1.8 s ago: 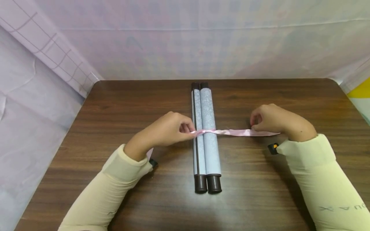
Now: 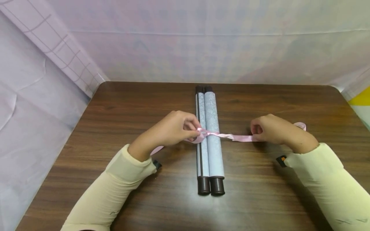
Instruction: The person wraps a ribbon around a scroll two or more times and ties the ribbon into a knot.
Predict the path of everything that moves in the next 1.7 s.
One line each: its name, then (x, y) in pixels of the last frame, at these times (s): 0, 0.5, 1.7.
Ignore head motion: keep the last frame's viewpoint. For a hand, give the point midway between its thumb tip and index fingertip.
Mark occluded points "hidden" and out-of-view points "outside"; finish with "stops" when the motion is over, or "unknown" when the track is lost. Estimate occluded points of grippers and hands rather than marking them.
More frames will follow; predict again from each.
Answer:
right hand: (250, 137) (253, 136) (244, 132)

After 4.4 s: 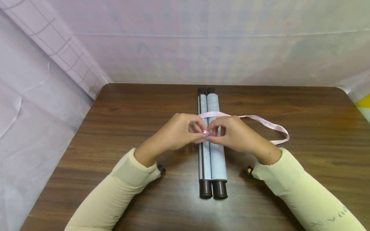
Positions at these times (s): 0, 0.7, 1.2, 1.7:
left hand: (204, 135) (204, 134) (194, 124) (197, 118)

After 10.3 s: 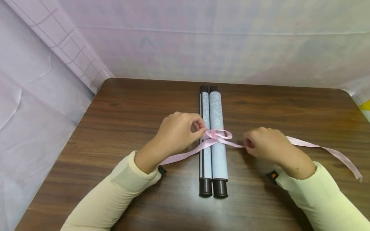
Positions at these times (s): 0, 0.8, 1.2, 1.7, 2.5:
left hand: (203, 131) (196, 140) (195, 144) (195, 149) (210, 123)
right hand: (247, 148) (227, 148) (224, 146) (224, 146) (221, 141)

